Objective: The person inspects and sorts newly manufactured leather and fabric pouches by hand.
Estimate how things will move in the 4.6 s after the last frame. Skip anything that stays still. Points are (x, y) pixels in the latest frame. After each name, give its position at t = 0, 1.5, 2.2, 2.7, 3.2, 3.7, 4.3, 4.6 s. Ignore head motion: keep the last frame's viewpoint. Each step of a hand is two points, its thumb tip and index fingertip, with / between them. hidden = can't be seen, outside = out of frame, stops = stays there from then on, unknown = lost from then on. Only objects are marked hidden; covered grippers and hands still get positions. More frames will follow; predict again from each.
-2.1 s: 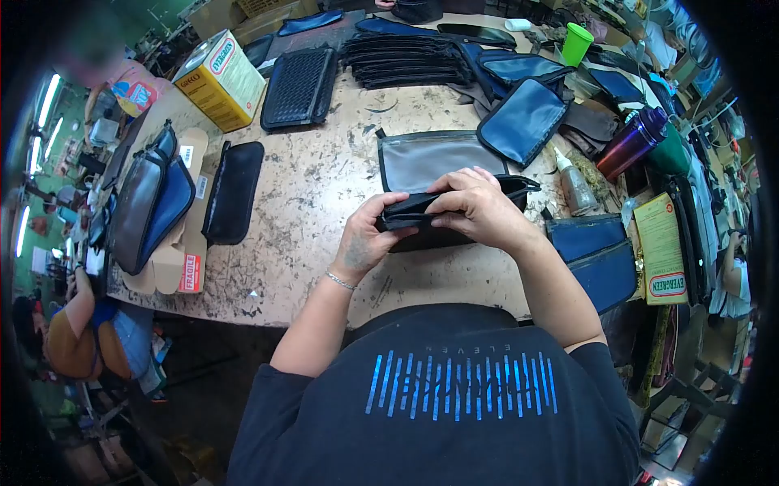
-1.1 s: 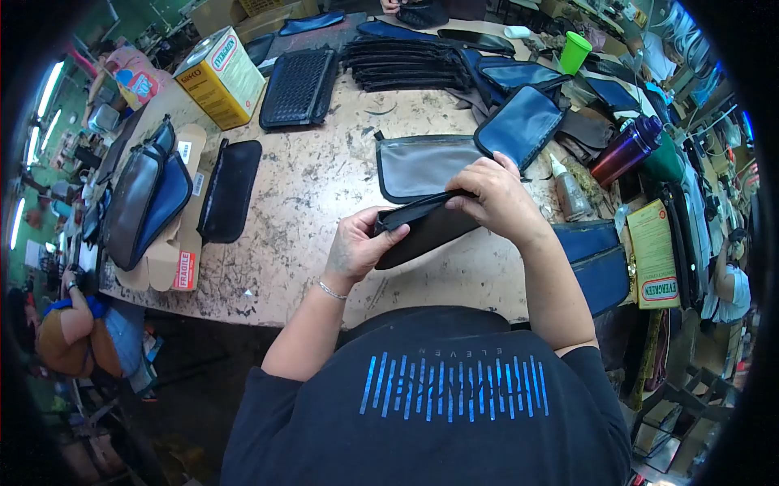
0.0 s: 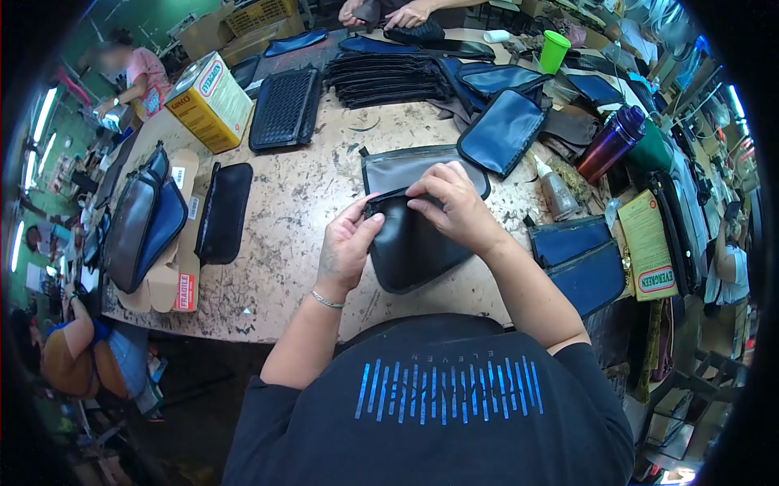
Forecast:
black leather zip pouch: (420, 243) (425, 279) (423, 279) (418, 281) (410, 263) (407, 272) (406, 224) (416, 280)
left hand: (382, 215)/(381, 193) (362, 248)/(369, 248) (375, 255)/(381, 259) (381, 260)/(383, 266) (365, 248)/(361, 240) (385, 246)/(380, 242) (363, 252)/(370, 233) (368, 280)/(376, 259)
right hand: (417, 201)/(421, 192) (378, 244)/(376, 239) (383, 248)/(386, 240) (391, 259)/(385, 245) (439, 230)/(432, 211) (403, 244)/(404, 232) (476, 221)/(469, 215) (488, 281)/(495, 267)

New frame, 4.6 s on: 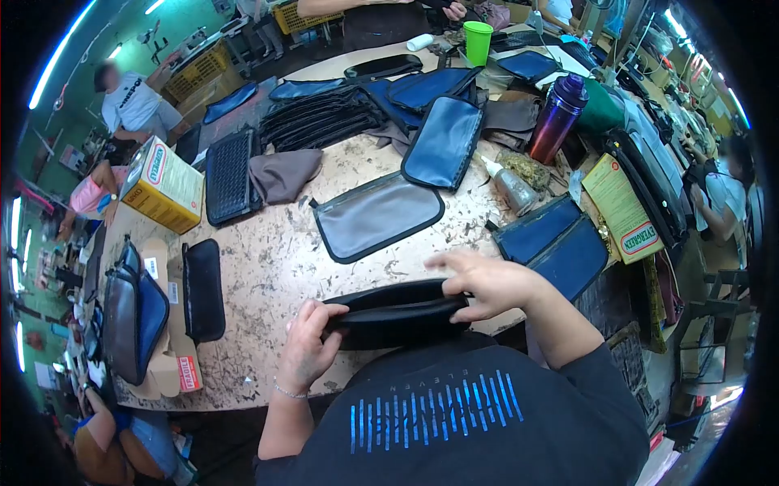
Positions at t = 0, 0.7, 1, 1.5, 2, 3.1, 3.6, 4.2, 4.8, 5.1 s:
black leather zip pouch: (392, 316) (431, 88) (431, 88) (431, 88) (431, 88) (431, 88) (431, 88) (431, 88) hidden hidden
brown leather zip pouch: (377, 216) (377, 216) (377, 216) (377, 216) (377, 216) (386, 214) (355, 269) (355, 316) stops
blue leather zip pouch: (443, 142) (443, 142) (443, 142) (443, 142) (443, 142) (443, 142) (443, 142) (434, 145) (452, 72) (439, 82)
left hand: (342, 334)/(342, 313) (326, 322)/(318, 306) (416, 331)/(417, 293) (369, 274)/(368, 223) (433, 310)/(428, 237) (369, 194)/(367, 189) (307, 255)/(309, 251) (336, 313)/(330, 294) (335, 314)/(330, 302) (337, 313)/(331, 301)
right hand: (455, 307)/(458, 292) (429, 167)/(448, 132) (345, 302)/(330, 303) (397, 249)/(362, 214) (429, 223)/(374, 216) (428, 204)/(441, 193) (414, 287)/(409, 263) (447, 149)/(459, 154) (467, 75)/(476, 68) (448, 74)/(460, 72)

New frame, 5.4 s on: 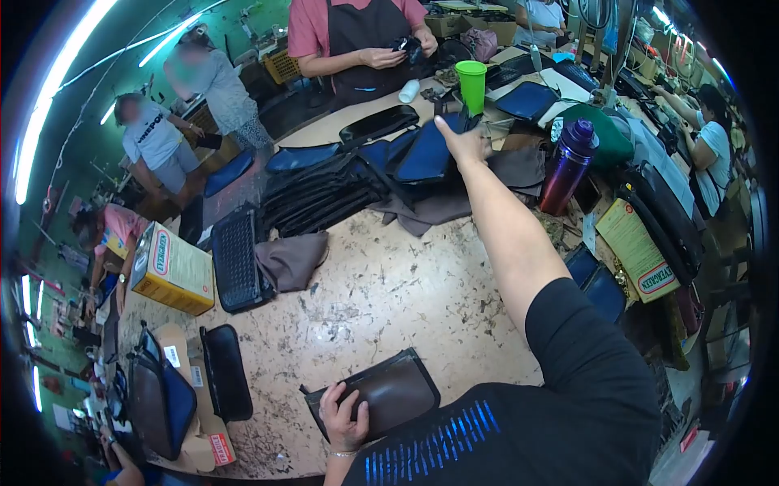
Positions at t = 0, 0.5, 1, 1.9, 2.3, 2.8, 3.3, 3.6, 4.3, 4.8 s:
blue leather zip pouch: (432, 151) (425, 151) (436, 141) (416, 311) (416, 139) (444, 84) (428, 167) (426, 165) (448, 58) (450, 64)
stack of blue and black pouches: (399, 153) (399, 153) (425, 139) (394, 297) (403, 134) (437, 82) (439, 164) (437, 162) (451, 65) (454, 68)
left hand: (365, 404)/(357, 394) (368, 404)/(360, 392) (367, 407)/(359, 395) (365, 300)/(363, 276) (304, 358)/(294, 333) (317, 382)/(308, 369) (316, 382)/(310, 373) stops
right hand: (438, 125)/(486, 133) (441, 146)/(461, 144) (451, 134)/(463, 120) (423, 271)/(404, 272) (442, 108)/(431, 111) (471, 64)/(463, 65) (451, 159)/(476, 165) (450, 156)/(469, 161) (480, 57)/(470, 55) (482, 56)/(476, 55)

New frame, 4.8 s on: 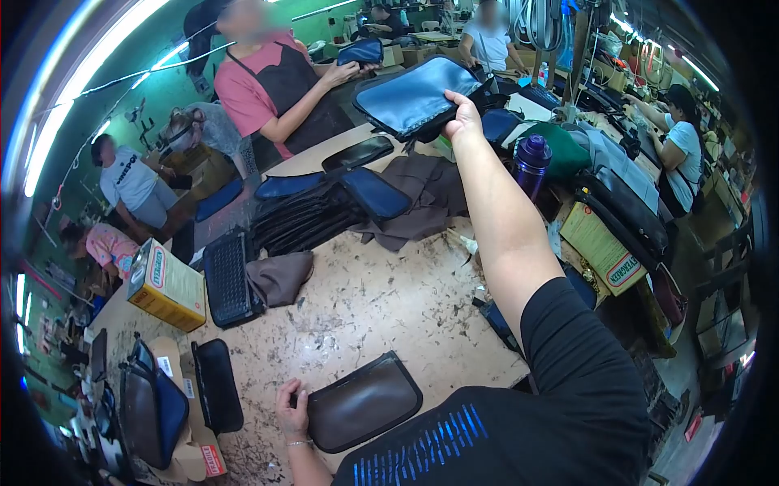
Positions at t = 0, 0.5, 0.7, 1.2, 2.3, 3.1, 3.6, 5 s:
blue leather zip pouch: (416, 97) (406, 113) (398, 116) (400, 115) (424, 129) (417, 136) (391, 172) (393, 248)
stack of blue and black pouches: (420, 101) (410, 115) (402, 119) (403, 116) (405, 88) (404, 87) (385, 139) (378, 223)
left hand: (305, 392)/(299, 383) (306, 392)/(299, 383) (306, 393)/(300, 384) (307, 393)/(300, 384) (305, 393)/(299, 384) (305, 393)/(298, 384) (265, 391)/(268, 384) (376, 414)/(362, 390)
right hand: (443, 89)/(439, 88) (434, 94)/(429, 96) (423, 95)/(418, 98) (422, 93)/(420, 95) (422, 117)/(431, 82) (420, 115)/(432, 81) (409, 143)/(432, 107) (421, 215)/(401, 216)

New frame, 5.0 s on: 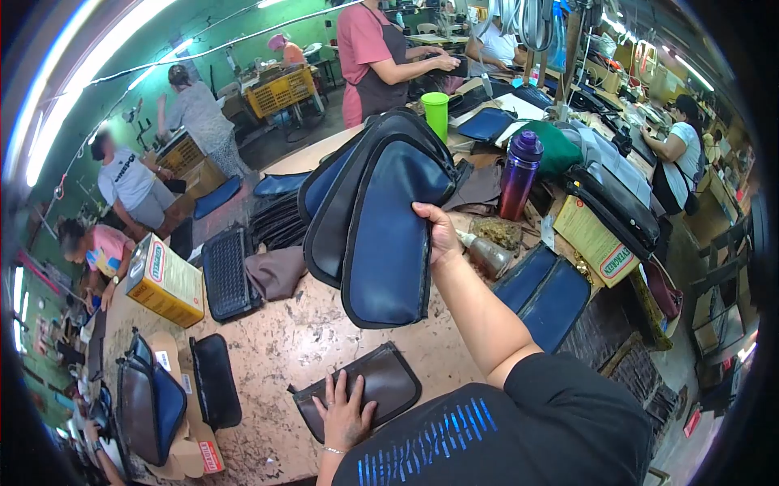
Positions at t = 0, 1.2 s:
blue leather zip pouch: (392, 237) (362, 119)
stack of blue and black pouches: (377, 213) (362, 116)
right hand: (419, 205)/(399, 206) (396, 103)/(385, 105)

